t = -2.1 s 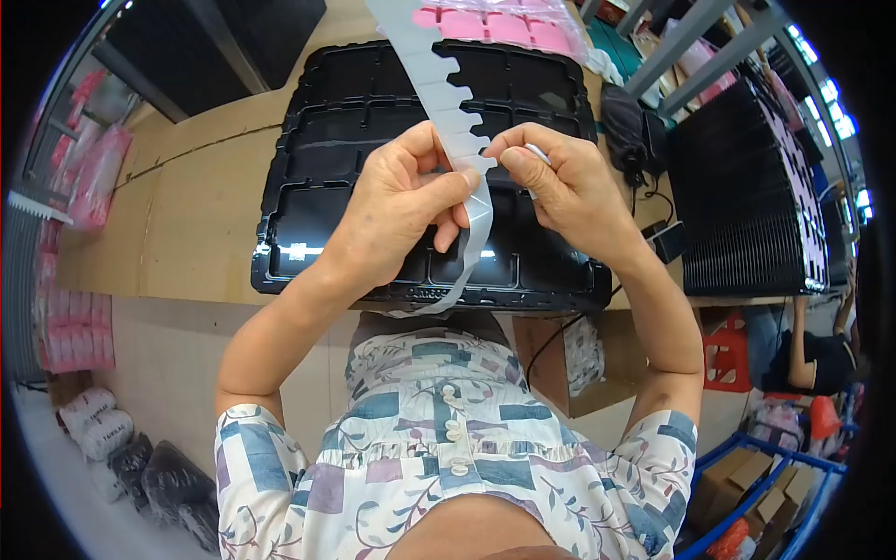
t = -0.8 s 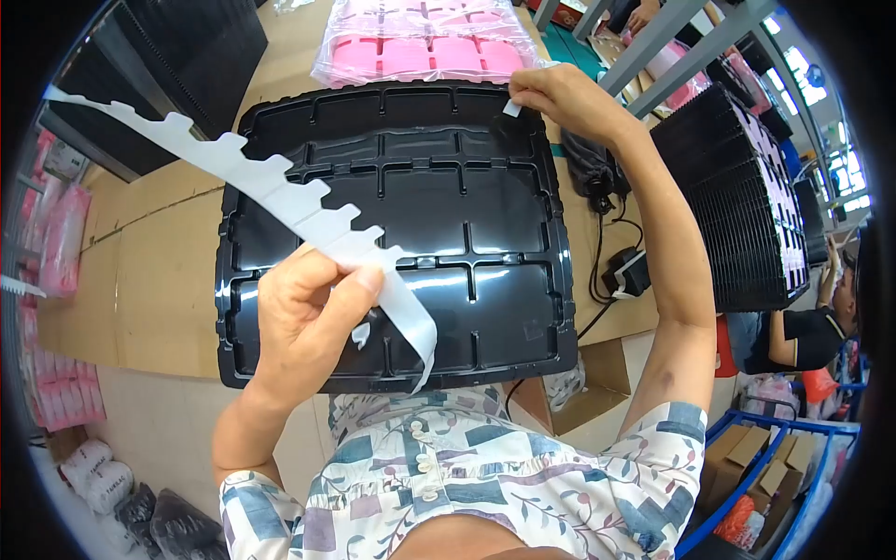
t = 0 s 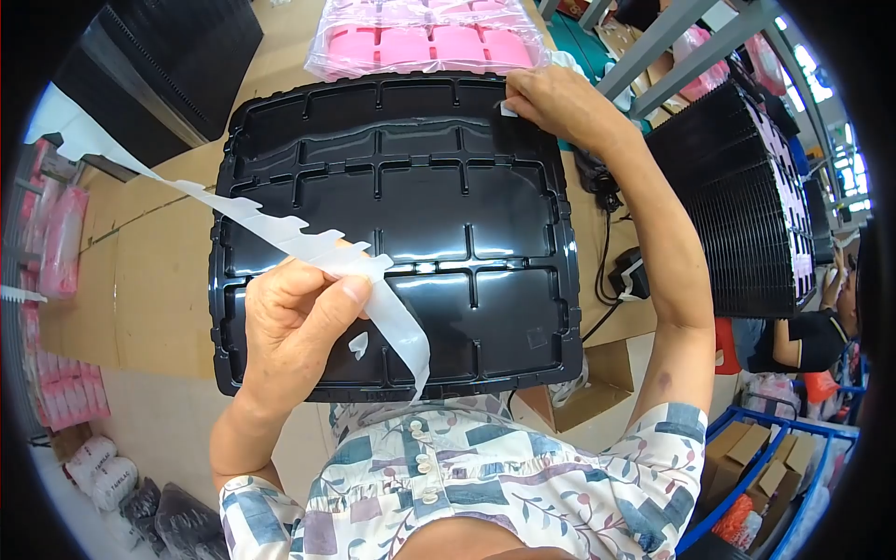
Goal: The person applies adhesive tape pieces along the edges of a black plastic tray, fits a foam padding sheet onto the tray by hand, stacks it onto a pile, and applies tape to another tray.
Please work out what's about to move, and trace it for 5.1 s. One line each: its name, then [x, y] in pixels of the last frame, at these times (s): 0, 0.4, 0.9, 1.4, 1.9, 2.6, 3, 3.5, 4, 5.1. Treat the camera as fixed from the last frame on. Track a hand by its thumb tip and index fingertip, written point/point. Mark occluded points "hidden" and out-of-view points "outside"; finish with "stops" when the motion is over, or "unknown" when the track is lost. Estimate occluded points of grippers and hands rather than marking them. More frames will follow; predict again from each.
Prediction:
white notched adhesive tape strip: [266, 227] [264, 217] [251, 220] [262, 205] [258, 204] [252, 216] [260, 202] [260, 229] [132, 313] hidden
small white tape piece: [508, 109] [504, 107] [518, 91] [534, 73] [504, 108] [504, 114] [494, 109] [550, 57] hidden hidden
left hand: [359, 286]/[369, 282] [354, 294]/[369, 303] [357, 297]/[372, 307] [366, 302]/[384, 294] [337, 271]/[347, 274] [340, 285]/[355, 288] [339, 287]/[355, 290] [336, 290]/[355, 287] [171, 406]/[155, 356] [357, 76]/[364, 54]
right hand: [511, 100]/[524, 96] [514, 101]/[516, 95] [508, 108]/[513, 100] [539, 65]/[539, 73] [505, 98]/[509, 97] [501, 106]/[510, 96] [496, 105]/[505, 97] [563, 44]/[557, 63] [397, 313]/[391, 293] [628, 383]/[627, 388]

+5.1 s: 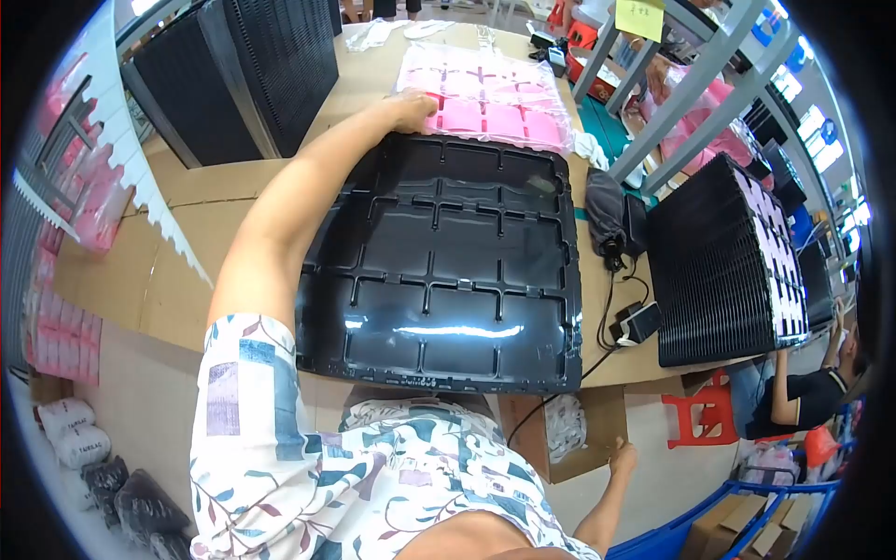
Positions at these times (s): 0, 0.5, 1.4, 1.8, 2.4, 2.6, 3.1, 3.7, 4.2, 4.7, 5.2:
pink foam sheet with cross cutouts: [483, 95] [476, 99] [467, 94] [457, 84] [460, 160] [455, 171] [447, 218] [442, 246] [412, 246] [404, 251] [404, 253]
left hand: [422, 134]/[430, 116] [418, 131]/[417, 113] [438, 106]/[424, 69] [420, 50]/[425, 42] [351, 201]/[364, 189] [340, 226]/[354, 213] [306, 290]/[321, 275] [298, 336]/[307, 321] [293, 341]/[302, 321] [293, 335]/[306, 316] [298, 333]/[307, 311]
right hand: [624, 441]/[622, 446] [527, 126]/[529, 122] [468, 69]/[473, 82] [476, 69]/[485, 55] [567, 209]/[555, 187] [583, 236]/[577, 219] [578, 308]/[572, 288] [558, 357]/[554, 336] [555, 356]/[547, 333] stops

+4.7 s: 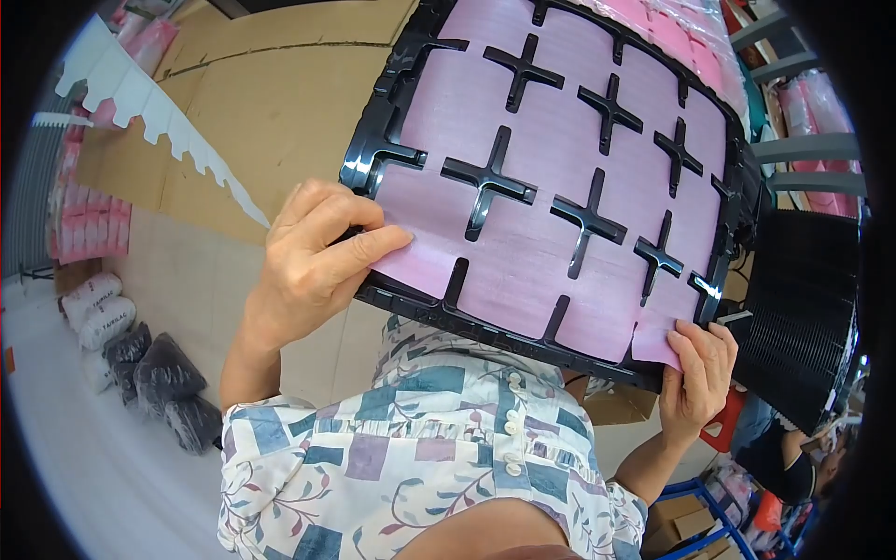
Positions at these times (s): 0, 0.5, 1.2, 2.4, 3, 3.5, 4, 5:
right hand: [670, 357]/[676, 334] [671, 355]/[675, 334] [672, 353]/[674, 330] [666, 365]/[675, 344] [668, 368]/[678, 344] [671, 362]/[676, 342] [674, 364]/[691, 351] [607, 403]/[659, 316]

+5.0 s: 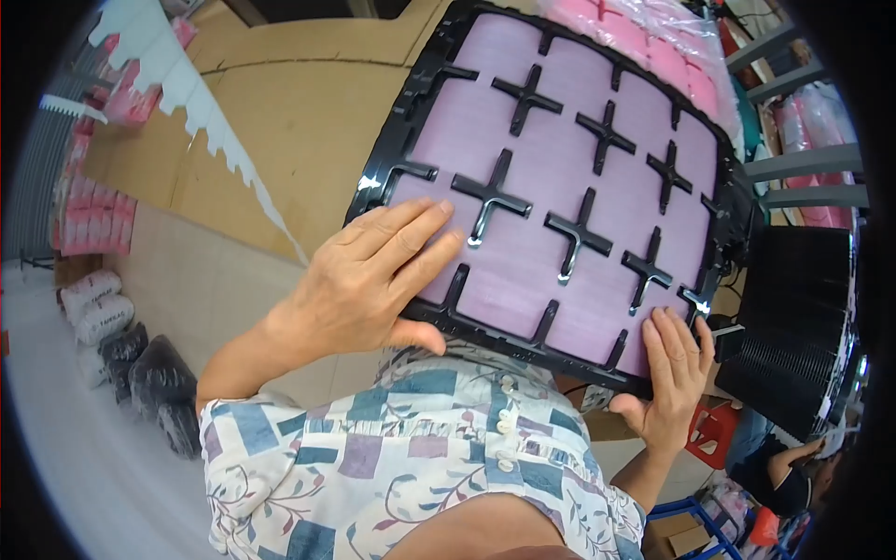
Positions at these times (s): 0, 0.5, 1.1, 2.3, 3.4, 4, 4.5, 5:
black plastic tray: [557, 189] [557, 189] [557, 189] [570, 195] [818, 355] [845, 366] [845, 356] [845, 356]
pink foam sheet with cross cutouts: [557, 182] [557, 182] [557, 182] [573, 188] [819, 352] [846, 362] [845, 354] [845, 354]
left hand: [452, 351]/[448, 235] [532, 137]/[521, 49] [560, 103]/[557, 35] [479, 71]/[491, 36] [831, 318]/[831, 312] [837, 325]/[824, 291] [363, 202]/[371, 142] [292, 195]/[313, 175]
right hand: [600, 407]/[650, 325] [622, 372]/[658, 317] [748, 237]/[747, 209] [744, 208]/[726, 162] [844, 397]/[838, 403] [818, 389]/[834, 384] [828, 385]/[835, 384] [829, 382]/[837, 382]

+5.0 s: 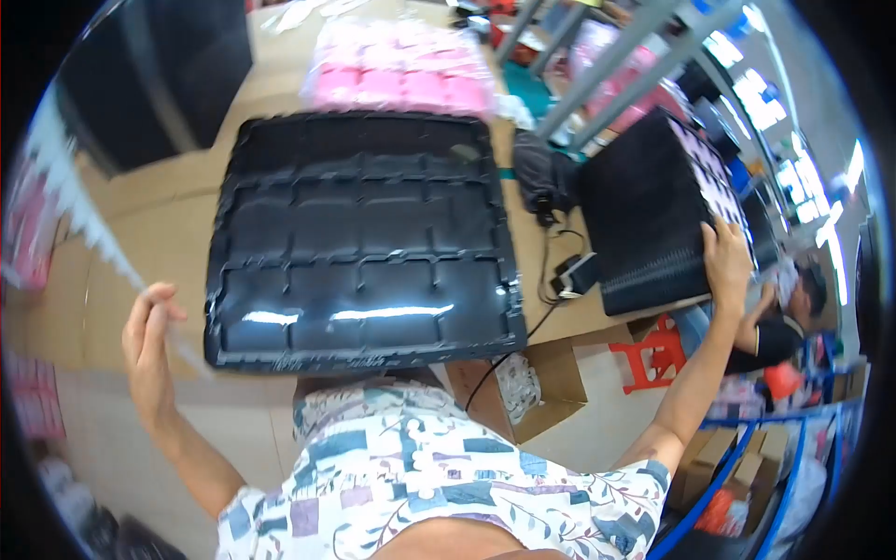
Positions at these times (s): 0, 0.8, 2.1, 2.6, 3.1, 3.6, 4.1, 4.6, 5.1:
white notched adhesive tape strip: [84, 217] [68, 217] [185, 284] [221, 249] [231, 206] [198, 189] [237, 202] [138, 317] [145, 281]
small white tape piece: hidden hidden hidden hidden hidden [315, 302] [364, 349] [326, 288] [236, 323]
left hand: [161, 306]/[172, 290] [208, 367]/[204, 356] [269, 335]/[265, 329] [265, 297]/[258, 312] [301, 311]/[306, 303] [305, 309]/[314, 304] [314, 323]/[314, 318] [174, 362]/[187, 363] [180, 337]/[192, 338]
right hand: [708, 226]/[719, 219] [704, 228]/[716, 204] [336, 369]/[331, 361] [342, 301]/[322, 299] [317, 308]/[321, 307] [323, 314]/[330, 311] [373, 337]/[376, 335] [337, 277]/[347, 272] [234, 309]/[247, 303]

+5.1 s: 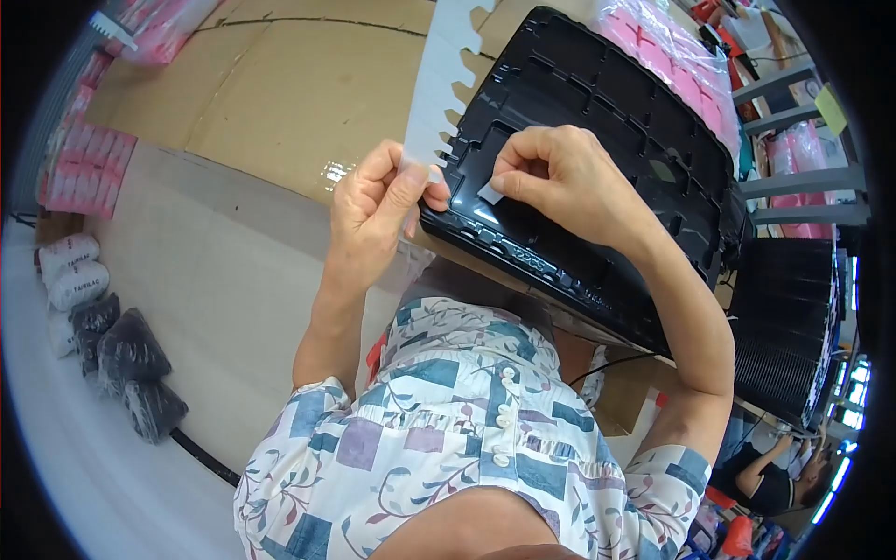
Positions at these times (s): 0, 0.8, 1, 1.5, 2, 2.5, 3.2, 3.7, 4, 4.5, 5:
white notched adhesive tape strip: [440, 77] [460, 89] [472, 81] [453, 93] [580, 113] [608, 183] [512, 204] [467, 261] [329, 249] [564, 202] [632, 216]
small white tape piece: hidden hidden hidden hidden hidden hidden [516, 307] [538, 317] [548, 305] [701, 330] [680, 321]
left hand: [420, 166]/[432, 177] [422, 171]/[430, 181] [423, 166]/[433, 179] [414, 177]/[425, 183] [534, 216]/[525, 208] [499, 278]/[493, 278] [504, 308]/[511, 302] [534, 318]/[534, 313] [537, 300]/[530, 303] [577, 331]/[585, 323] [638, 312]/[648, 313]
right hand: [506, 178]/[514, 180] [508, 181]/[506, 169] [493, 194]/[494, 179] [517, 176]/[526, 178] [560, 226]/[552, 208] [522, 303]/[533, 295] [515, 326]/[521, 319] [543, 323]/[553, 319] [556, 326]/[560, 318] [710, 327]/[710, 328] [689, 318]/[695, 319]

